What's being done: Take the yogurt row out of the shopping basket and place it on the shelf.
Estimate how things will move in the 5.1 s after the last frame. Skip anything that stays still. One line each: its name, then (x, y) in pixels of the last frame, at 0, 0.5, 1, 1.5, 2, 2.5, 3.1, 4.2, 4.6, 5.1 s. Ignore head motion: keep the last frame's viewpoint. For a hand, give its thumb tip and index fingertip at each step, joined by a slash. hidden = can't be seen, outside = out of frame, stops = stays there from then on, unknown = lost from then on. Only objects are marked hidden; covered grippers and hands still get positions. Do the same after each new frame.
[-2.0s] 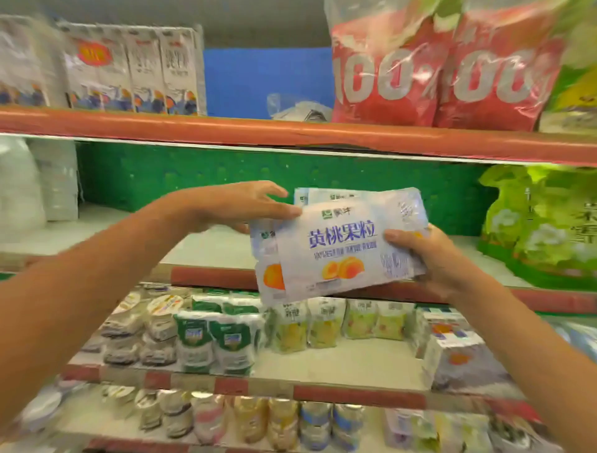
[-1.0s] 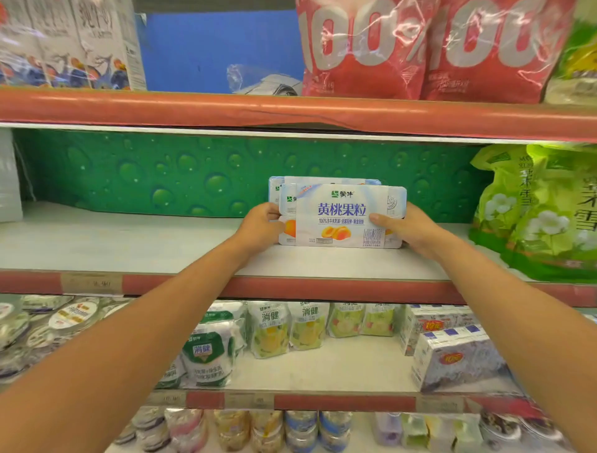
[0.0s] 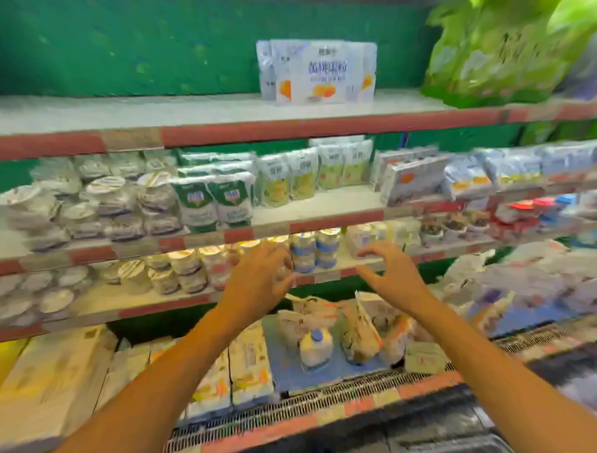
left hand: (292, 276)/(286, 271) outside outside outside outside outside outside outside stops
right hand: (359, 269)/(359, 258) outside outside outside outside outside outside outside outside outside

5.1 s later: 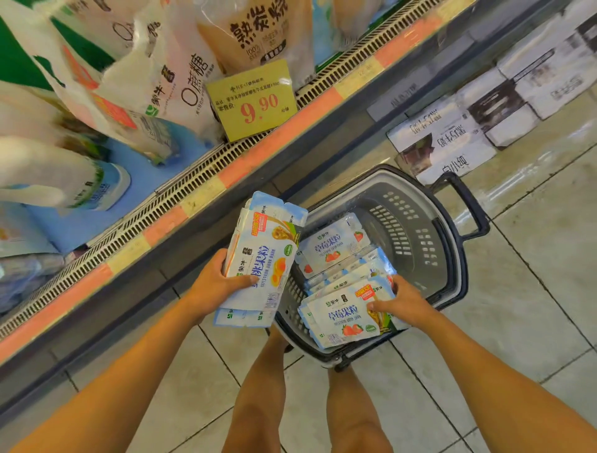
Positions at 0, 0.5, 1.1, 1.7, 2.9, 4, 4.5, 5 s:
peach yogurt pack with trophy print: (262, 261) (246, 266) (128, 257) hidden hidden hidden hidden hidden
strawberry yogurt pack with trophy print: (348, 312) (349, 311) (432, 310) hidden hidden hidden hidden hidden
left hand: (257, 278)/(244, 260) (241, 285)/(229, 265) (106, 303)/(121, 246) unknown
right hand: (370, 309)/(379, 286) (368, 313)/(379, 293) (480, 353)/(484, 314) unknown

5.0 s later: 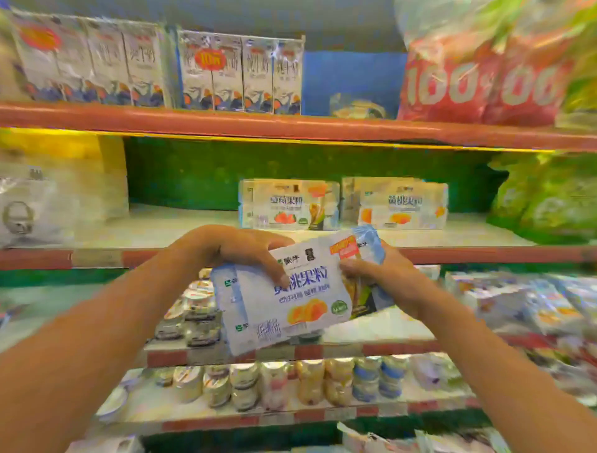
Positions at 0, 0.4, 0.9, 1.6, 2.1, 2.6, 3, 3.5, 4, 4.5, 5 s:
peach yogurt pack with trophy print: (303, 290) (389, 252) (428, 209) (423, 213) (423, 213) (423, 213) (423, 213) (423, 213) (423, 213) hidden hidden
left hand: (283, 287)/(294, 268) (363, 235)/(352, 222) (370, 215)/(369, 214) (288, 211)/(270, 189) (271, 218)/(241, 203) (277, 211)/(247, 196) (275, 214)/(252, 198) (267, 230)/(260, 215) (338, 372)/(341, 352) outside outside
right hand: (342, 263)/(338, 245) (435, 233)/(426, 226) (457, 196)/(456, 193) (405, 216)/(401, 209) (318, 235)/(323, 212) (308, 218)/(317, 199) (309, 221)/(317, 207) (319, 235)/(321, 234) (404, 392)/(401, 379) outside outside

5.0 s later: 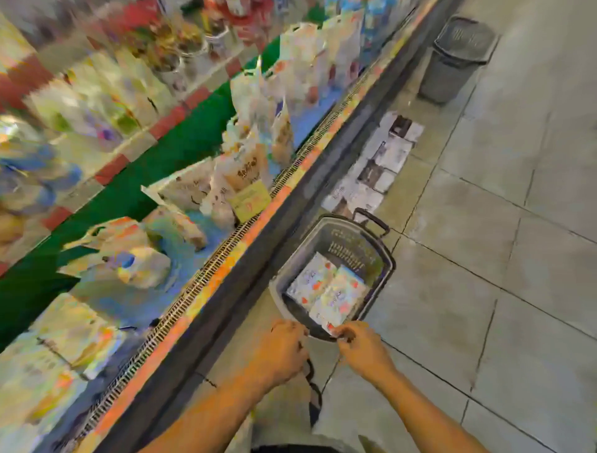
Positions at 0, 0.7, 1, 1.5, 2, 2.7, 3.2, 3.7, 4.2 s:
white strawberry yogurt pack: (339, 301) (339, 301) (338, 299) (337, 298) (331, 289) (286, 298) (271, 305) stops
left hand: (305, 345)/(306, 337) (324, 294)/(317, 288) (328, 307)/(316, 298) (335, 310)/(318, 304) (326, 293)/(319, 293) (289, 299)/(277, 291) (273, 309)/(262, 295) (274, 305)/(263, 294) (275, 304)/(263, 295)
right hand: (340, 343)/(335, 338) (356, 277)/(358, 274) (347, 285)/(350, 279) (344, 284)/(348, 280) (333, 269)/(330, 265) (322, 268)/(324, 262) (321, 272)/(320, 267) (317, 274)/(320, 267) (313, 273)/(321, 270)

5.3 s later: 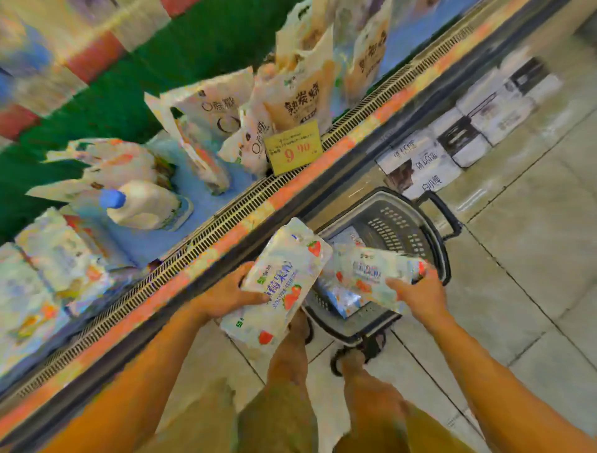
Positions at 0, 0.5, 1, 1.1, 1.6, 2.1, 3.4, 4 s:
white strawberry yogurt pack: (277, 285) (207, 336) outside hidden hidden hidden hidden hidden
white strawberry yogurt pack: (375, 276) (433, 334) outside outside hidden hidden hidden hidden
left hand: (269, 301)/(266, 272) (192, 388)/(200, 305) outside unknown
right hand: (381, 279)/(407, 269) (467, 356)/(491, 352) outside unknown

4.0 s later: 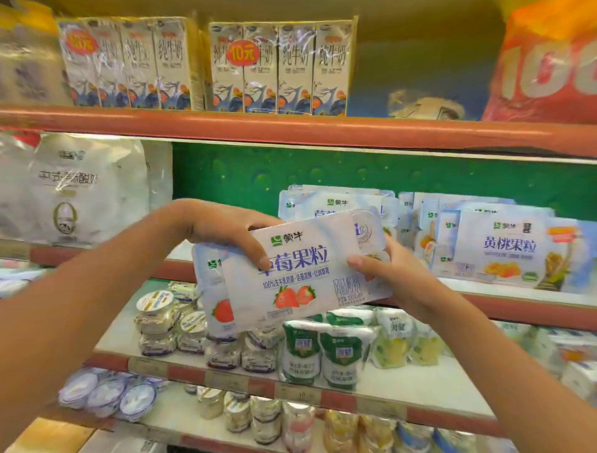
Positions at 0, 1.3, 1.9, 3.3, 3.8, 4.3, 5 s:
white strawberry yogurt pack: (294, 271) (329, 231) (326, 232) hidden hidden hidden hidden
left hand: (269, 271)/(291, 249) (276, 223)/(269, 207) (268, 236)/(262, 220) unknown
right hand: (345, 264)/(346, 241) (360, 237)/(370, 224) (362, 256)/(384, 237) unknown

